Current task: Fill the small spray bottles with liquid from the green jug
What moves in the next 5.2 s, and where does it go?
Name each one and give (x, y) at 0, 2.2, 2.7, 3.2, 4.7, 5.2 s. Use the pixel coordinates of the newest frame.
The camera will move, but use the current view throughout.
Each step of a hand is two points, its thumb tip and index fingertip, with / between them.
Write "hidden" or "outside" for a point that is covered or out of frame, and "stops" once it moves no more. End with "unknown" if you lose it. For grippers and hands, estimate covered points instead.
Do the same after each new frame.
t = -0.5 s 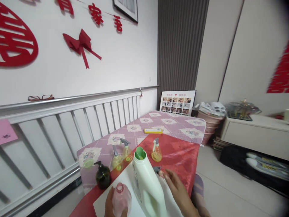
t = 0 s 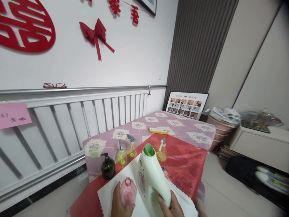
pale green detergent jug: (153, 180) hidden hidden (174, 193) hidden hidden
small pink spray bottle: (128, 193) (133, 195) stops
left hand: (128, 201)/(119, 183) (130, 210)/(125, 185) stops

